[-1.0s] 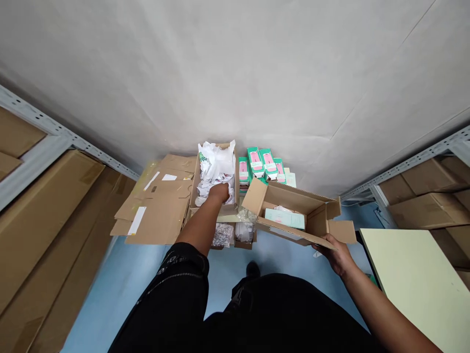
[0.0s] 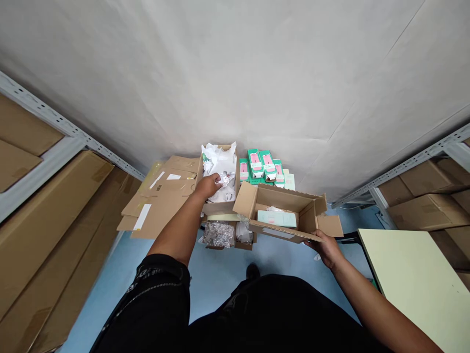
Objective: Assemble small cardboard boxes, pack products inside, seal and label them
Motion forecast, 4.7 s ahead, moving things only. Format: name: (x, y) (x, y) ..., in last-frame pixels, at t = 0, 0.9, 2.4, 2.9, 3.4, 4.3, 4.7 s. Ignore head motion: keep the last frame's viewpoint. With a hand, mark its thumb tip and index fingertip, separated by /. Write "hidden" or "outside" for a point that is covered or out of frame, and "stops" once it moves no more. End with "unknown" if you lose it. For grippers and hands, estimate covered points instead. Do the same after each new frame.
small cardboard box with white label: (286, 214) (287, 217) (312, 222) (390, 258) (469, 319) outside outside
small white product packet: (222, 180) (280, 216) hidden hidden hidden hidden hidden
left hand: (222, 185)/(220, 182) (275, 209)/(275, 207) (281, 220)/(279, 217) (352, 240)/(346, 232) unknown
right hand: (310, 233)/(315, 237) (309, 235)/(313, 237) (342, 252)/(343, 254) (425, 304)/(425, 307) outside outside outside

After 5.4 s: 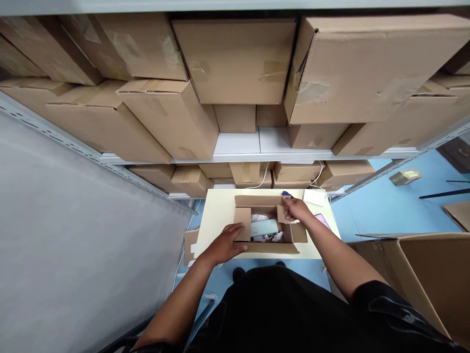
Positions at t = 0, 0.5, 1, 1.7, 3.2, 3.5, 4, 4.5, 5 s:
blue and orange tape dispenser: (287, 196) (287, 196) (287, 196) (287, 196) (295, 199) (294, 200) (265, 210) (257, 218) (254, 222)
left hand: (244, 248)/(245, 226) (245, 262)/(247, 236) (242, 234)/(241, 224) (241, 227)/(244, 212) (240, 229)/(243, 218) (240, 229)/(245, 223) (238, 226)/(244, 218) (234, 214)/(241, 217) (236, 223)/(237, 222)
right hand: (283, 197)/(287, 204) (293, 200)/(293, 204) (289, 230)/(284, 225) (289, 231)/(290, 215) (301, 202)/(303, 200) (299, 202)/(300, 196) (269, 217)/(266, 200) (264, 224)/(257, 208) (261, 229)/(253, 213)

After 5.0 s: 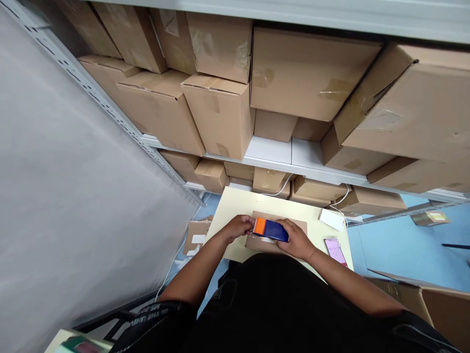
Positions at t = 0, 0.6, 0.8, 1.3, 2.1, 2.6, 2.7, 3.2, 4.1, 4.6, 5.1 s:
small cardboard box with white label: (273, 242) (273, 242) (273, 242) (275, 238) (272, 230) (283, 231) (284, 231) stops
blue and orange tape dispenser: (269, 230) (275, 231) (272, 231) (271, 231) (287, 232) (322, 237) (328, 239) (335, 243) (319, 240) (322, 264) (320, 251)
left hand: (254, 228)/(255, 227) (241, 225)/(242, 224) (243, 226)/(245, 226) (246, 229)/(247, 217) (259, 246)/(261, 214) (258, 242)/(261, 213) stops
right hand: (278, 241)/(274, 222) (281, 243)/(278, 221) (279, 243)/(275, 221) (275, 243)/(273, 221) (291, 244)/(286, 223) (326, 249)/(318, 228) (332, 250)/(324, 229) (342, 254)/(332, 234) (325, 249)/(315, 232) (321, 267)/(319, 260) (322, 261)/(323, 245)

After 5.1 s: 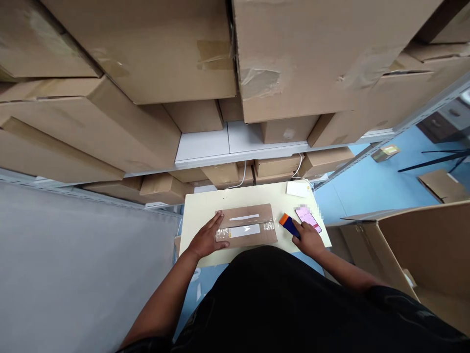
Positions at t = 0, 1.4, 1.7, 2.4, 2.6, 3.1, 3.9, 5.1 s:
blue and orange tape dispenser: (290, 227) (283, 216) (283, 216) (283, 216) (283, 216) (283, 216) (282, 211) (286, 217)
left hand: (226, 244)/(222, 214) (223, 236)/(212, 220) (216, 237)/(221, 227) (209, 244)/(219, 236) (208, 245)/(217, 235) (215, 245)/(217, 237) (230, 238)/(231, 232) (276, 201)/(277, 203)
right hand: (294, 235)/(291, 220) (266, 228)/(272, 213) (276, 226)/(270, 220) (275, 230)/(268, 230) (276, 229)/(268, 232) (272, 229)/(269, 227) (284, 220)/(283, 210) (292, 225)/(292, 216)

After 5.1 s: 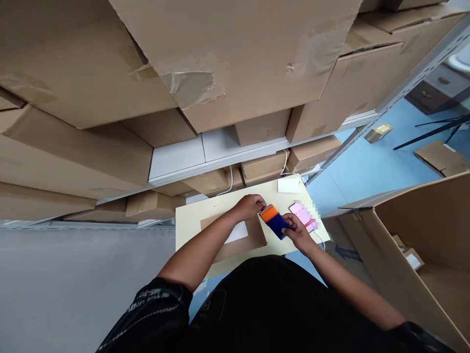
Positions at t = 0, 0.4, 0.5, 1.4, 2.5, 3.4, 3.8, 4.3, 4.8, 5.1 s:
small cardboard box with white label: (235, 235) (236, 233) (236, 234) (233, 238) (232, 237) (230, 226) (231, 227) (231, 228) (233, 222) (233, 222)
blue and orange tape dispenser: (275, 222) (278, 223) (278, 226) (278, 242) (274, 247) (273, 239) (274, 250) (279, 256) (291, 319) (295, 296)
right hand: (282, 229)/(282, 219) (277, 230)/(280, 221) (277, 231)/(280, 223) (279, 241)/(275, 238) (273, 242)/(271, 240) (274, 233)/(272, 233) (275, 243)/(274, 245) (281, 250)/(279, 252) (289, 308)/(286, 301) (295, 288)/(289, 278)

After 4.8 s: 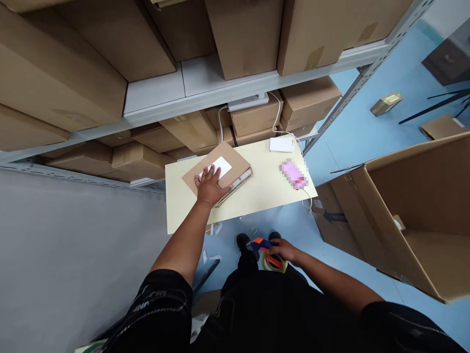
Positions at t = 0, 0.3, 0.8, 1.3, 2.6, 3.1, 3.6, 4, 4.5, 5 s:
small cardboard box with white label: (218, 174) (219, 174) (219, 173) (218, 173) (218, 175) (219, 177) (217, 179) (215, 189) (218, 187) (223, 188)
blue and orange tape dispenser: (269, 255) (274, 236) (272, 224) (270, 221) (248, 218) (250, 231) (254, 232) (255, 232) (255, 235) (258, 232)
left hand: (231, 186)/(221, 168) (231, 187)/(221, 168) (232, 187)/(220, 168) (232, 186)/(220, 169) (212, 206)/(213, 184) (227, 205)/(218, 185) (224, 209)/(218, 188) (223, 222)/(226, 200) (232, 212)/(231, 187) (230, 209)/(227, 183)
right hand: (268, 248)/(267, 244) (275, 230)/(271, 225) (275, 218)/(273, 212) (274, 215)/(271, 210) (249, 212)/(250, 210) (251, 224)/(252, 219) (254, 225)/(254, 220) (255, 225)/(255, 220) (256, 227)/(256, 223) (258, 225)/(258, 221)

